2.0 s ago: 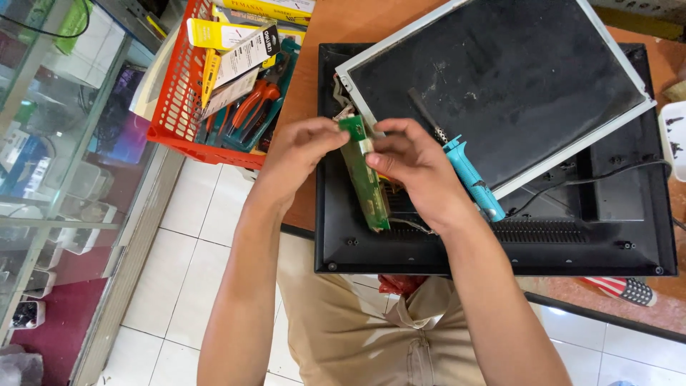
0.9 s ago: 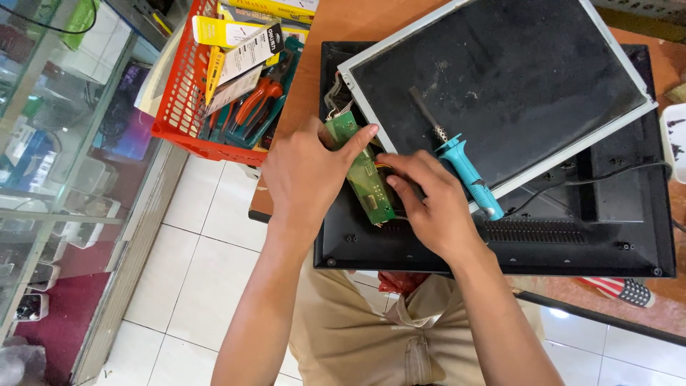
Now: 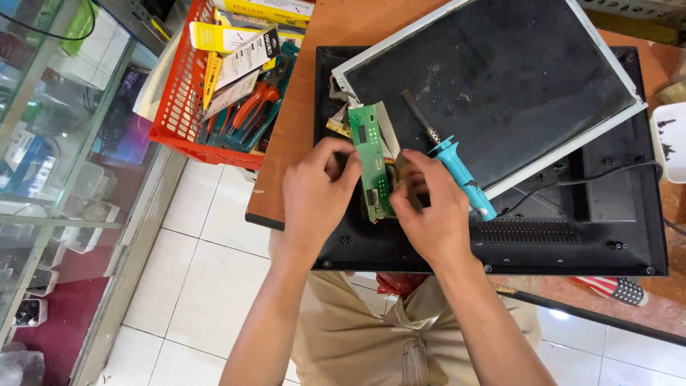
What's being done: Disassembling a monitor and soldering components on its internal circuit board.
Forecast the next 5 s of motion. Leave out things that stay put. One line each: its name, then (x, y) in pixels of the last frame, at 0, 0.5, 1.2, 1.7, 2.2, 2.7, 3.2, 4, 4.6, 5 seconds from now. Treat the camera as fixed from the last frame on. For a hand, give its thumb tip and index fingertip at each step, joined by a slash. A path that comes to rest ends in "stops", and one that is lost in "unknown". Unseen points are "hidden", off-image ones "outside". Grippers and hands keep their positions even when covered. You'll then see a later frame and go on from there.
green circuit board: (371, 162) (377, 154) (370, 153) (373, 151) (377, 158) (377, 158) (385, 155) (385, 144) (390, 154) (385, 170)
translucent tape strip: (387, 134) (412, 145) (412, 143) (413, 141) (409, 145) (408, 148) (413, 139) (408, 130) (417, 141) (398, 161)
left hand: (360, 156)/(359, 155) (359, 177)/(367, 166) (353, 176)/(359, 171) (347, 166)/(355, 164) (373, 155)/(365, 162) (355, 155)/(368, 169) (381, 135)/(370, 173) (371, 148)/(362, 132) (374, 160)/(383, 152) (394, 153)/(362, 183)
right hand: (404, 183)/(406, 151) (430, 169)/(425, 144) (429, 168)/(427, 142) (429, 168)/(426, 141) (425, 172)/(420, 144) (428, 173)/(420, 141) (415, 168)/(411, 141) (430, 160)/(417, 130) (432, 164)/(422, 144) (452, 189)/(456, 157)

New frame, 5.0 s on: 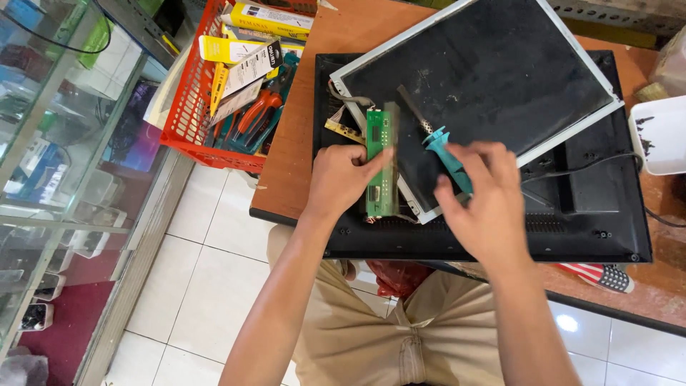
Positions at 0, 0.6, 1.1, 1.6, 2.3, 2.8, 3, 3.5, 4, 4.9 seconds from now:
teal soldering iron: (447, 157) (465, 149) (448, 160) (450, 164) (523, 132) (491, 75) (501, 64) (480, 105) (496, 105) (485, 111)
translucent tape strip: (391, 155) (407, 171) (408, 174) (408, 172) (410, 176) (416, 175) (415, 179) (418, 177) stops
left hand: (388, 148)/(358, 176) (407, 155)/(352, 179) (408, 155)/(354, 184) (406, 152)/(355, 182) (409, 155)/(363, 175) (411, 160)/(361, 181) (411, 161)/(364, 184) (413, 166)/(365, 185) (414, 170)/(366, 192) (423, 182)/(369, 187)
right hand: (442, 180)/(444, 150) (499, 175)/(505, 161) (477, 202)/(489, 210) (487, 178)/(445, 178) (582, 118)/(555, 114) (494, 89)/(494, 67) (512, 60)/(494, 63) (451, 98)/(445, 94) (516, 82)/(497, 96) (482, 92)/(490, 114)

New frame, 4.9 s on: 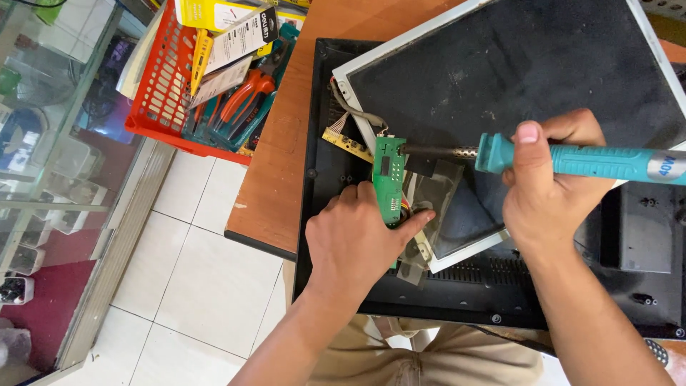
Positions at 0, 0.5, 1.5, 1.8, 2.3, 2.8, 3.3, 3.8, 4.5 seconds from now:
teal soldering iron: (531, 157) (528, 156) (524, 160) (525, 157) (535, 174) (527, 178) (526, 174) (530, 175) (520, 173)
right hand: (530, 126)/(533, 152) (528, 124)/(533, 154) (521, 126)/(526, 156) (521, 124)/(528, 155) (533, 141)/(530, 166) (525, 144)/(520, 172) (525, 141)/(517, 168) (533, 143)/(526, 171) (520, 140)/(516, 170)

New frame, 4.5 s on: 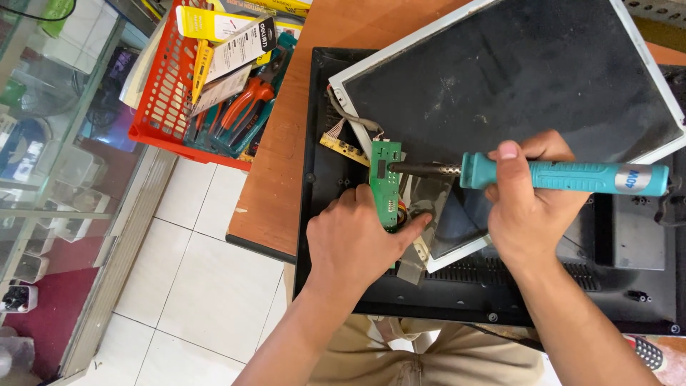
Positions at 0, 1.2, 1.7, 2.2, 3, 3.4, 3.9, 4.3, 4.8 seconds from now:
left hand: (429, 217)/(364, 219) (344, 184)/(362, 168) (362, 169)/(364, 154) (369, 162)/(373, 150) (373, 160)/(379, 157) (380, 166)/(381, 158) (376, 162)/(385, 160) (373, 165)/(388, 161) (385, 168)/(374, 161)

